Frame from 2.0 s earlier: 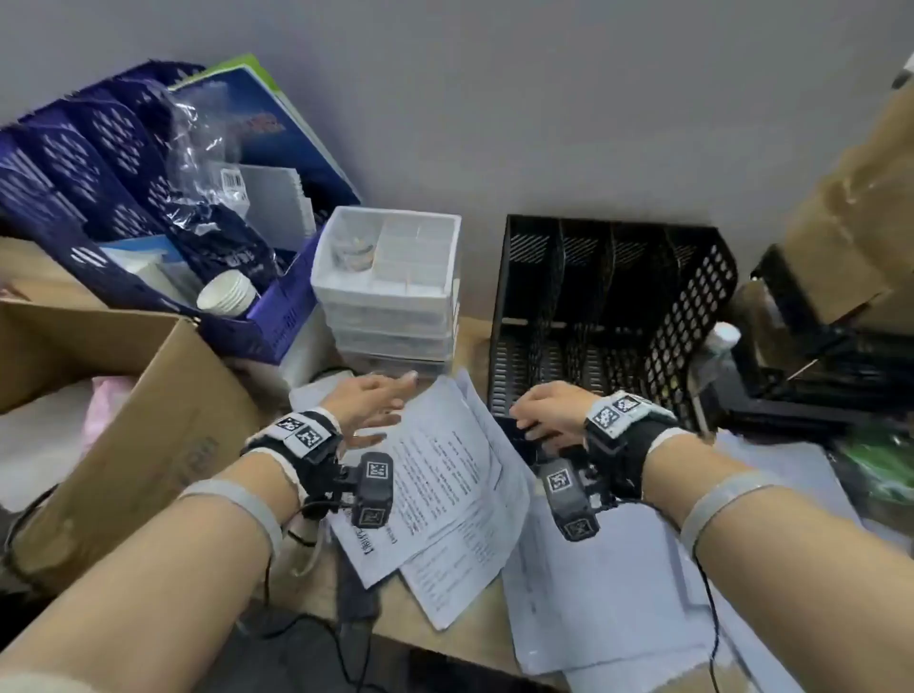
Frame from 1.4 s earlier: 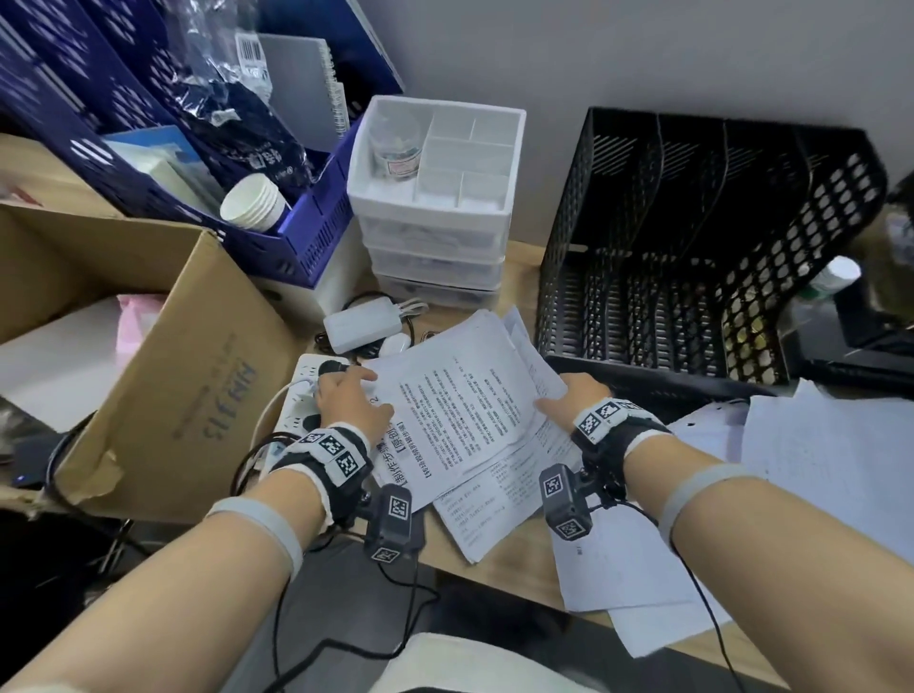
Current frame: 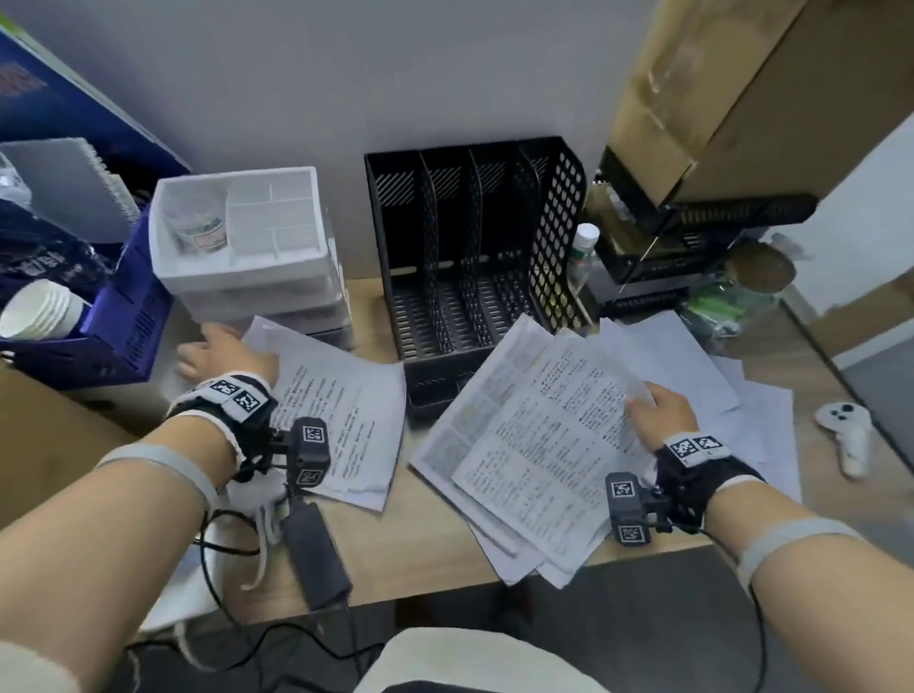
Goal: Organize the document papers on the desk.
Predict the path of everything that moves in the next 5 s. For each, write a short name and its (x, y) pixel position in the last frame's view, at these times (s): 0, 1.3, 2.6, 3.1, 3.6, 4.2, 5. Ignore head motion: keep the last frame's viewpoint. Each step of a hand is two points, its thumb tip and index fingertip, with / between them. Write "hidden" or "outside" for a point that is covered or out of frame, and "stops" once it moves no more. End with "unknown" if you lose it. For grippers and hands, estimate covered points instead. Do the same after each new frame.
document with bold Chinese heading: (328, 412) (284, 408) stops
densely printed multi-column sheets: (550, 446) (596, 491) (575, 361) (492, 372) (487, 400) (486, 351) (406, 350)
paper stack with highlighted notes: hidden hidden (537, 496) (537, 496) (537, 496) (594, 401) (503, 431)
left hand: (254, 358)/(235, 344) (529, 452)/(466, 441) (509, 365)/(509, 370) (438, 392)/(438, 393) (427, 421)/(429, 415) (437, 378)/(438, 375) (360, 371)/(365, 370)
right hand: (637, 400)/(626, 409) (678, 502)/(662, 481) (655, 492)/(656, 490) (558, 532)/(562, 533) (558, 582)/(568, 595) (647, 389)/(645, 406) (512, 391)/(521, 415)

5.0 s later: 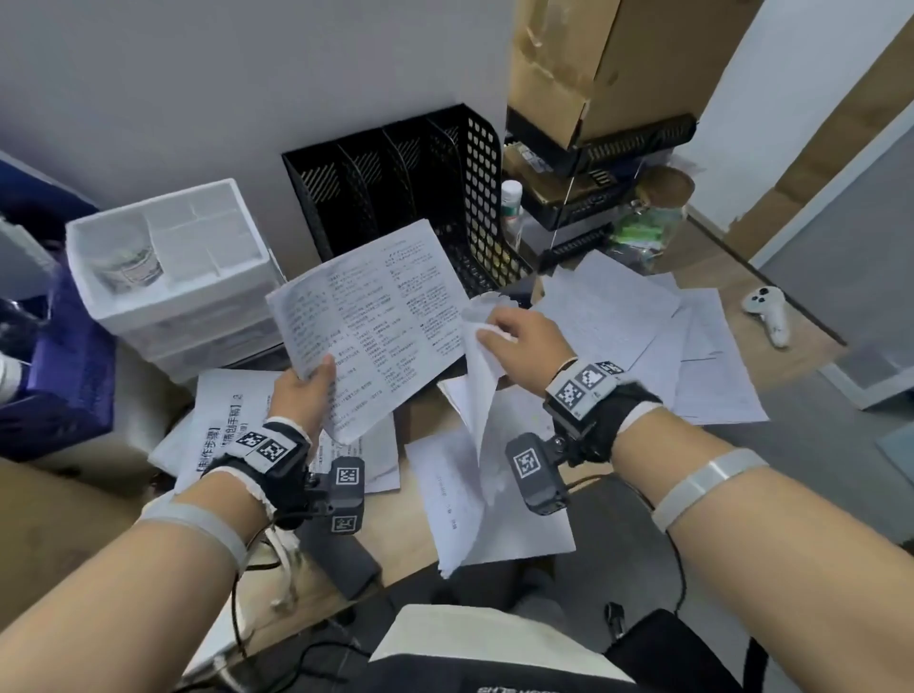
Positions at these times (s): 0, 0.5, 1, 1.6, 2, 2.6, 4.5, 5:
densely printed multi-column sheets: (374, 321) (409, 353) (400, 342) (370, 354) (372, 357) hidden hidden hidden
paper stack with highlighted notes: (483, 379) (481, 355) (518, 282) (513, 332) (489, 361) (469, 413) (371, 300) (380, 292)
mostly blank sheet with a few text lines: (486, 493) (486, 493) (486, 493) (486, 493) (486, 493) (486, 493) hidden (534, 396)
left hand: (334, 359)/(338, 359) (389, 363)/(397, 361) (372, 353)/(382, 351) (372, 359)/(386, 359) (407, 356)/(414, 361) (420, 407)/(417, 419) (321, 361)/(320, 358) (330, 363)/(331, 356)
right hand: (482, 331)/(496, 350) (532, 275)/(534, 231) (563, 190)/(582, 199) (632, 330)/(631, 313) (585, 374)/(584, 361) (558, 418)/(565, 407) unknown

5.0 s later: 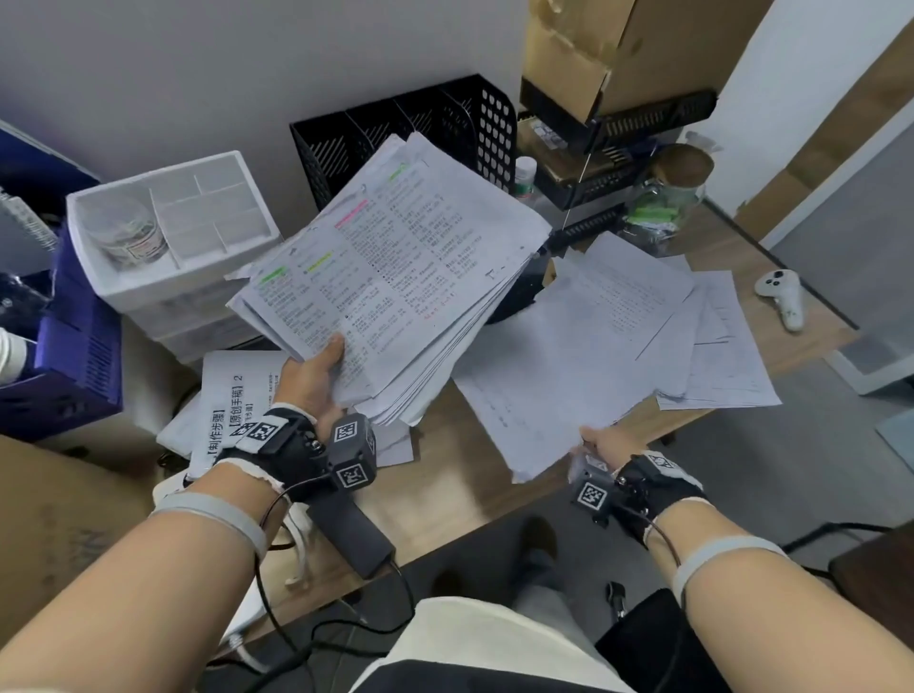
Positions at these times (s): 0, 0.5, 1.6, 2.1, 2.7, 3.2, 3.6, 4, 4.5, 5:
paper stack with highlighted notes: (393, 272) (424, 297) (506, 350) (509, 294) (518, 247) (523, 237) (525, 239) (528, 241) (521, 240) (523, 236)
mostly blank sheet with a few text lines: (550, 379) (480, 448) stops
white title-page document: hidden hidden hidden hidden (717, 285) (688, 326) (720, 316) (774, 321) (669, 293) (652, 264)
left hand: (345, 343)/(345, 336) (371, 349)/(373, 337) (462, 374)/(449, 358) (464, 310)/(457, 314) (491, 281)/(477, 281) (498, 275)/(490, 273) (498, 278)/(491, 280) (501, 277)/(495, 280) (496, 276)/(487, 279) (491, 275)/(494, 269)
right hand: (580, 429)/(573, 440) (570, 409)/(594, 394) (587, 346)/(582, 328) (637, 349)/(640, 340) (680, 347)/(671, 346) (682, 381)/(669, 380) (746, 394)/(732, 390) (793, 415)/(783, 407) (679, 370)/(672, 377) (627, 338)/(634, 366)

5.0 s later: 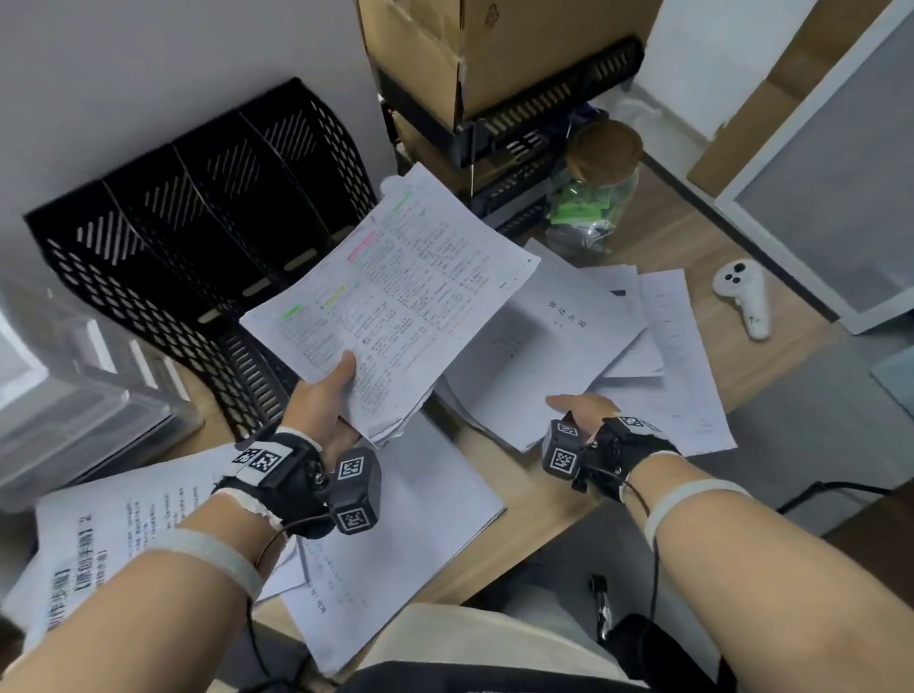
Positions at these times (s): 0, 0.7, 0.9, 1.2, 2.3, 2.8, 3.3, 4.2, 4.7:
paper stack with highlighted notes: (393, 297) (380, 309) (376, 317) (370, 329) (450, 385) (455, 443) (459, 444) (478, 451) (461, 463)
white title-page document: (543, 343) (589, 363) (603, 384) (649, 382) (462, 559) stops
table form with dark stripe: hidden hidden (513, 387) (513, 387) (513, 387) (607, 331) (662, 311) (468, 443) (454, 456)
worksheet packet with small pictures: hidden hidden hidden hidden hidden (605, 486) (605, 486) (604, 414) (548, 328)
left hand: (355, 360)/(362, 347) (344, 367)/(349, 350) (344, 372)/(350, 357) (342, 381)/(349, 370) (394, 426)/(403, 414) (394, 468)/(397, 455) (397, 468)/(402, 462) (413, 458)/(404, 454) (398, 469)/(393, 471)
right hand: (548, 395)/(562, 423) (627, 417)/(628, 421) (667, 437)/(659, 453) (707, 435)/(702, 428) (600, 416)/(602, 426) (603, 367)/(599, 390) (660, 370)/(662, 368) (634, 501)/(657, 500) (546, 440)/(557, 444)

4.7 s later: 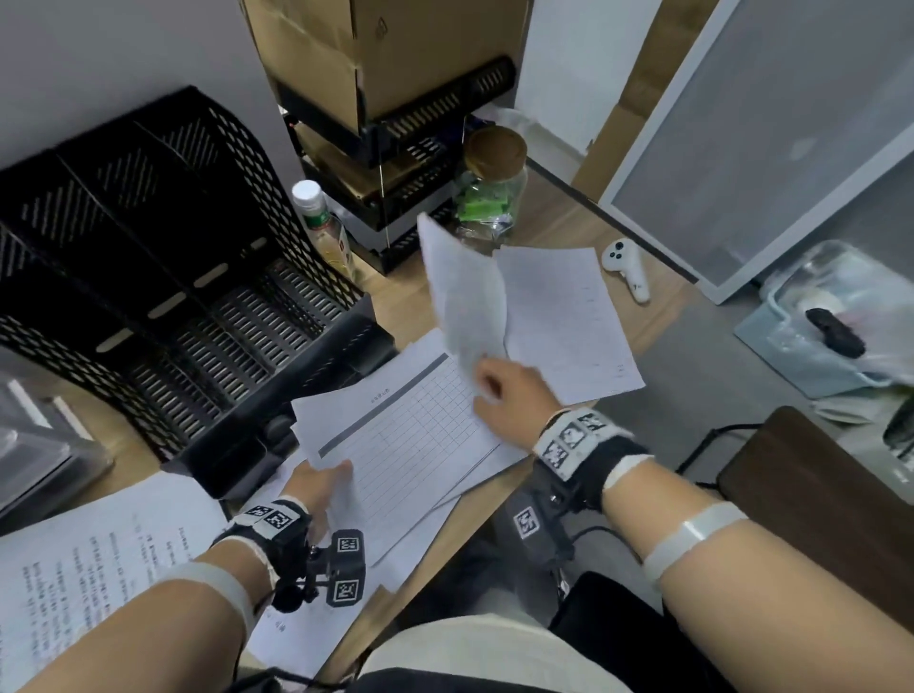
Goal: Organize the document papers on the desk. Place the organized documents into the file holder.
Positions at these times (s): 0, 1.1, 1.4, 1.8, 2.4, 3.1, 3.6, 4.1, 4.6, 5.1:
paper stack with highlighted notes: (407, 450) (356, 470) (355, 457) (362, 409) (326, 327) (329, 436) (319, 411) (310, 422) (194, 363) (173, 367)
table form with dark stripe: (400, 436) (352, 453) (356, 437) (365, 394) (325, 337) (306, 446) (303, 425) (284, 456) (178, 393) (180, 393)
worksheet packet with small pictures: (468, 297) (443, 383) (449, 377) (450, 338) (466, 379) stops
faintly printed white sheet: (568, 321) (563, 320) (557, 319) (567, 311) (546, 287) stops
left hand: (345, 466)/(340, 471) (340, 453)/(340, 452) (343, 439)/(345, 439) (344, 388)/(349, 385) (243, 378)/(246, 358) (253, 495)/(247, 476) (259, 472)/(250, 459) (240, 474)/(240, 462) (91, 478)/(100, 461) (139, 466)/(142, 494)
right hand: (482, 401)/(491, 400) (588, 387)/(625, 364) (602, 390)/(606, 390) (608, 372)/(640, 358) (413, 291)/(415, 240) (409, 397)/(397, 379) (390, 388)/(389, 365) (389, 382)/(399, 374) (302, 249)/(281, 249) (254, 282)/(225, 159)

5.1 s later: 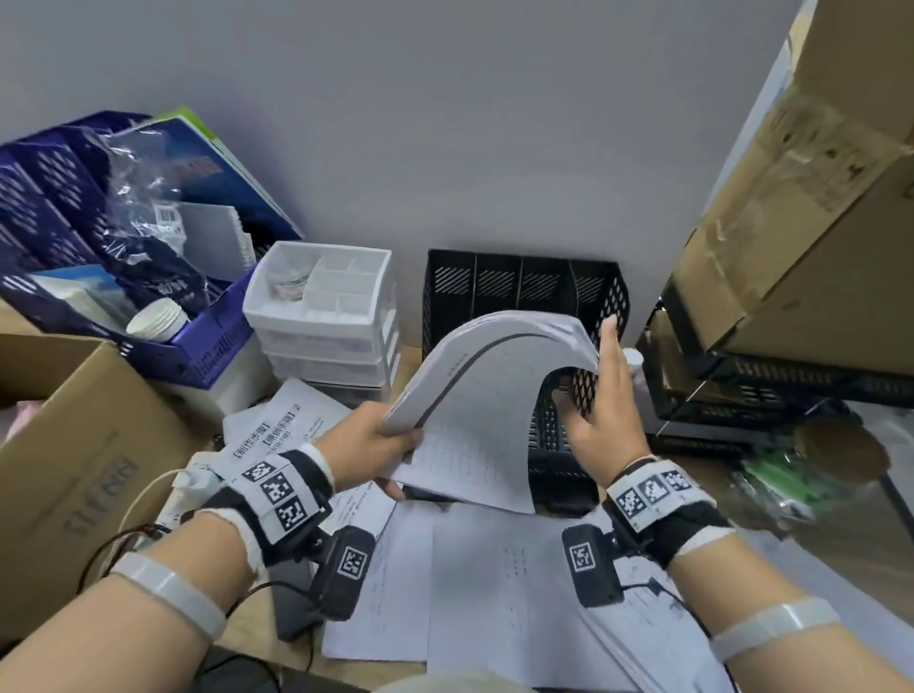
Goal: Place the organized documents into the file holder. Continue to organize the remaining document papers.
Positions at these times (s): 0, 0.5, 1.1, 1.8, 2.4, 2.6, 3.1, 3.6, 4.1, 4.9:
document with bold Chinese heading: (293, 436) (293, 436) (293, 436) (293, 436) (293, 436) (293, 436) (293, 436) (293, 436) (326, 454) (280, 455)
paper stack with highlighted notes: (483, 403) (480, 406) (466, 400) (460, 327) (440, 273) (433, 267) (460, 290) (442, 341) (441, 356) (441, 356)
table form with dark stripe: (478, 421) (478, 449) (465, 446) hidden hidden hidden hidden hidden hidden hidden
left hand: (424, 435)/(415, 449) (426, 454)/(425, 458) (414, 450)/(410, 460) (414, 398)/(424, 406) (437, 419)/(421, 339) (437, 415)/(411, 331) (455, 417)/(426, 348) (441, 406)/(440, 377) (275, 450)/(270, 418) (270, 448)/(288, 439)
right hand: (559, 394)/(609, 325) (563, 437)/(586, 374) (544, 414)/(601, 350) (447, 321)/(504, 275) (450, 296)/(445, 275) (449, 293)/(442, 274) (465, 311)/(458, 288) (445, 384)/(446, 383) (400, 501)/(399, 500) (377, 477)/(409, 433)

